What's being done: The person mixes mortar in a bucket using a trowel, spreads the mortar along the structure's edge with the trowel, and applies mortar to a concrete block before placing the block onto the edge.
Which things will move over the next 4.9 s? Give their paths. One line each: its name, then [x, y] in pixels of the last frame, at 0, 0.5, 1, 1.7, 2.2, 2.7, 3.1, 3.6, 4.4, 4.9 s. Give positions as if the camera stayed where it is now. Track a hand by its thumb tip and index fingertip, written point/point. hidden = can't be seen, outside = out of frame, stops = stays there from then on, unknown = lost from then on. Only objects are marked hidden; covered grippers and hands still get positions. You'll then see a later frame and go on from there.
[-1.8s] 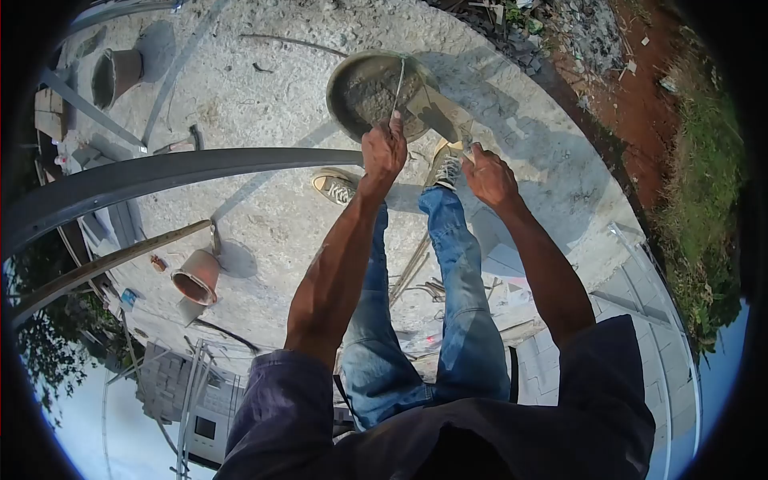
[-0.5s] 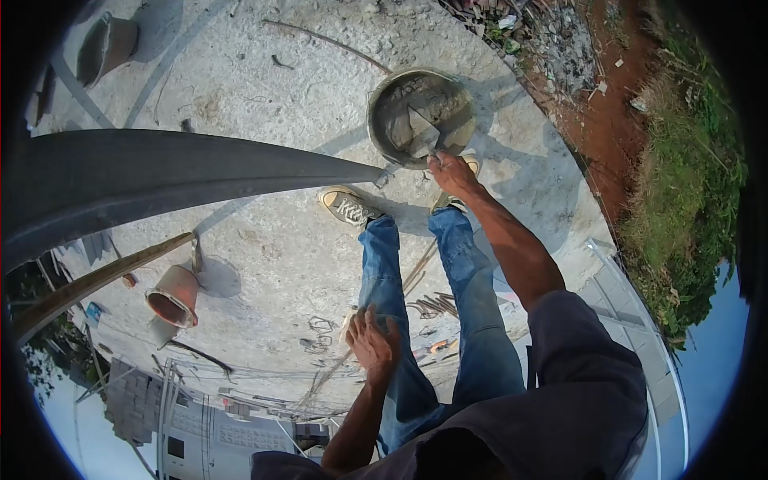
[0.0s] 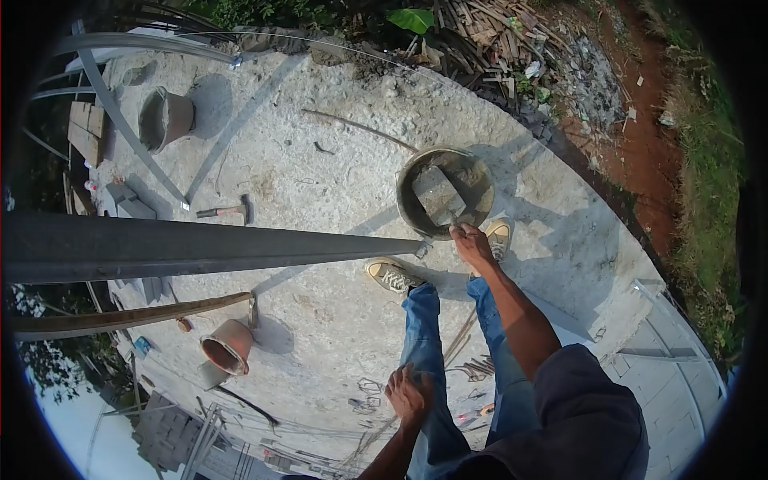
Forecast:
steel trowel with wooden handle: [440, 198] [447, 199] [467, 180] [418, 65] [494, 186] [455, 214] [484, 110] [446, 57] [357, 51] [394, 52]
left hand: [424, 376]/[409, 366] [425, 375]/[411, 366] [433, 374]/[419, 366] [469, 366]/[456, 360] [454, 366]/[441, 357] [453, 368]/[439, 361] [452, 368]/[439, 362] [448, 368]/[432, 359] [438, 367]/[423, 361] [441, 368]/[425, 360]
right hand: [460, 227]/[464, 225] [451, 226]/[458, 215] [498, 210]/[501, 217] [445, 78]/[450, 69] [509, 212]/[514, 204] [480, 235]/[483, 230] [527, 147]/[524, 142] [470, 80]/[474, 73] [390, 40]/[391, 40] [429, 51]/[426, 47]

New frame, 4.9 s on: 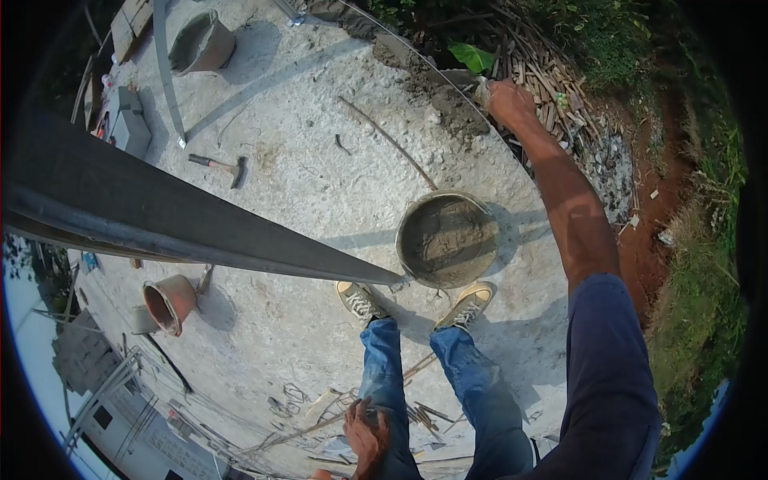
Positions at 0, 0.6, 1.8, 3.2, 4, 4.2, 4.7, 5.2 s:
steel trowel with wooden handle: [462, 80] [526, 256] [340, 444] hidden hidden hidden hidden [118, 140]
orange and black tape measure: [112, 143] [112, 143] [112, 143] [112, 143] [141, 86] stops
hand saw with orange handle: [97, 143] [97, 143] [97, 143] [97, 143] [97, 143] [95, 148] [103, 100] [109, 102]
left hand: [383, 414]/[369, 400] [392, 418]/[378, 405] [237, 448]/[252, 450] [98, 158]/[97, 145] [119, 93]/[116, 86] [100, 132]/[98, 120] [99, 102]/[101, 92] [87, 177]/[87, 197]
right hand: [498, 95]/[495, 90] [500, 335]/[514, 322] [352, 473]/[362, 471] [78, 260]/[84, 265] [103, 212]/[109, 217] [105, 205]/[111, 211] [103, 207]/[107, 212] [98, 173]/[100, 176]

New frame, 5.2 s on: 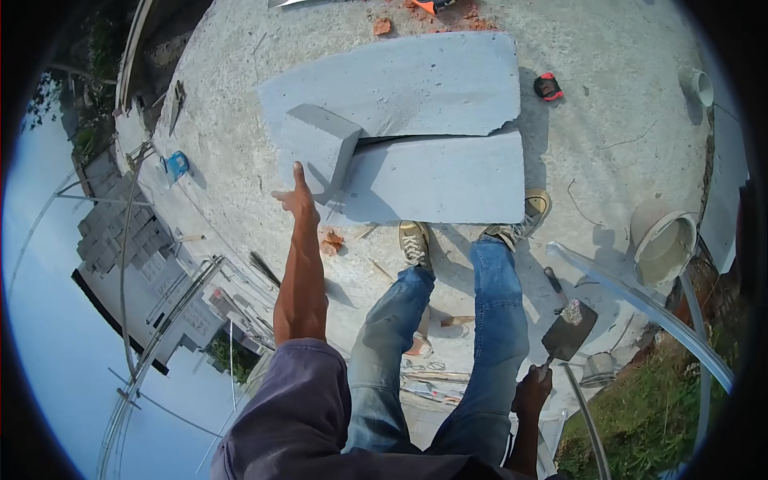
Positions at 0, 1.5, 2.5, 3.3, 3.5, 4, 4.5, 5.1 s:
steel trowel with wooden handle: [568, 334] [553, 149] [645, 301] [656, 288] [652, 296] [501, 276] [345, 247] [333, 259]
long light-gray concrete block: [420, 180] [414, 179] [413, 183] [414, 201] stops
left hand: [301, 159]/[278, 183] [305, 191]/[307, 191] [276, 195]/[273, 194] [308, 247]/[291, 240] [368, 328]/[353, 299] [347, 344]/[341, 319] [348, 359]/[342, 340] [355, 365]/[350, 349]
right hand: [531, 370]/[532, 373] [518, 183]/[543, 184] [606, 302]/[608, 304] [652, 298]/[645, 289] [619, 322]/[612, 313] [473, 308]/[485, 310] [368, 275]/[373, 273] [371, 277]/[367, 270]

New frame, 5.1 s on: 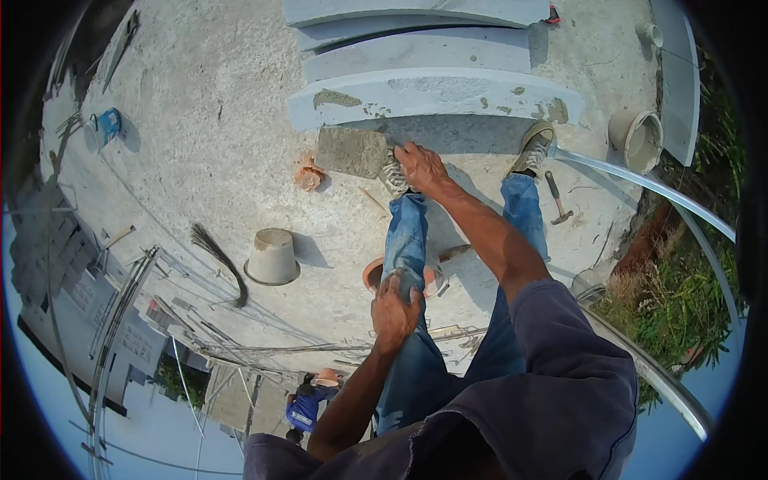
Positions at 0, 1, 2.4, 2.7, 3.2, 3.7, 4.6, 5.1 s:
steel trowel with wooden handle: [355, 152] [650, 147] [381, 145] [507, 135] [589, 172] [650, 144] [637, 150] [637, 150]
long light-gray concrete block: [434, 96] [434, 96] [434, 96] [434, 96] [434, 96] [434, 96] [424, 86] [336, 138]
left hand: [413, 290]/[396, 272] [480, 291]/[467, 275] [413, 302]/[401, 289] [423, 299]/[408, 286] [449, 294]/[434, 278] [590, 136]/[604, 99] [569, 172]/[581, 108] [381, 369]/[455, 318]
right hand: [410, 168]/[405, 159] [655, 159]/[649, 160] [410, 182]/[416, 170] [507, 175]/[522, 166] [580, 206]/[590, 200] [653, 155]/[652, 156] [567, 291]/[563, 285] [416, 399]/[412, 396]

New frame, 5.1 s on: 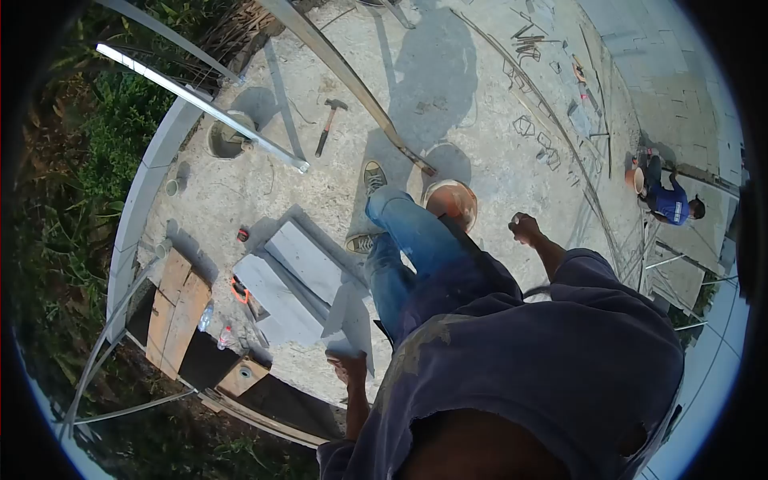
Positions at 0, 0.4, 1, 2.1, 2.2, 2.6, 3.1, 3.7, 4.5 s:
long light-gray concrete block: [349, 326] [349, 265] [492, 96] outside outside outside outside outside [259, 16]
left hand: [362, 353]/[332, 352] [383, 300]/[350, 285] [567, 69]/[554, 25] [414, 35]/[400, 47] [434, 62]/[429, 81] outside/[483, 1] [503, 5]/[505, 21] outside outside
right hand: [510, 222]/[513, 221] [475, 154]/[474, 138] [533, 81]/[515, 62] outside outside outside outside outside [260, 13]/[246, 14]

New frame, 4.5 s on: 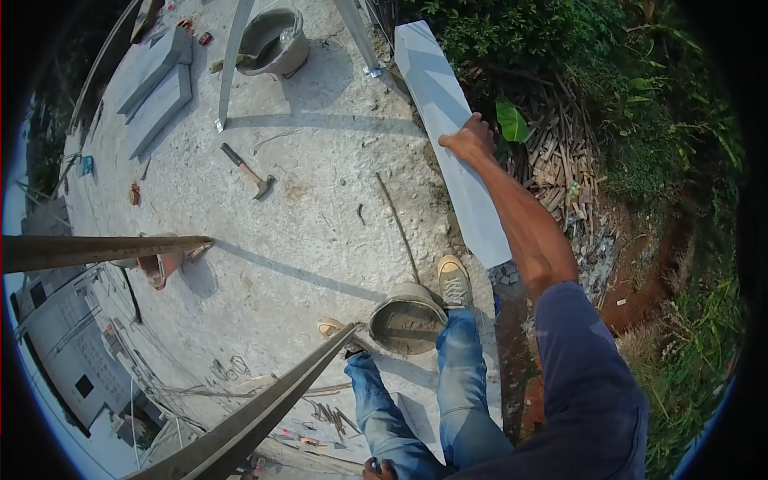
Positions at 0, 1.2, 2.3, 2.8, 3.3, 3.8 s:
dark bucket of mortar with wire handle: [407, 322] [407, 322] [411, 322] [407, 324] [400, 371] [283, 420]
long light-gray concrete block: [454, 138] [443, 127] [456, 167] stops
left hand: [384, 455]/[372, 452] [377, 454]/[365, 451] [384, 312]/[388, 297] [392, 354]/[399, 345] [411, 431]/[407, 416] [262, 450]/[265, 449]
right hand: [444, 141]/[475, 119] [436, 133]/[470, 113] [525, 300]/[530, 293] [437, 326]/[448, 311] [459, 346]/[470, 332] [466, 405]/[476, 395]

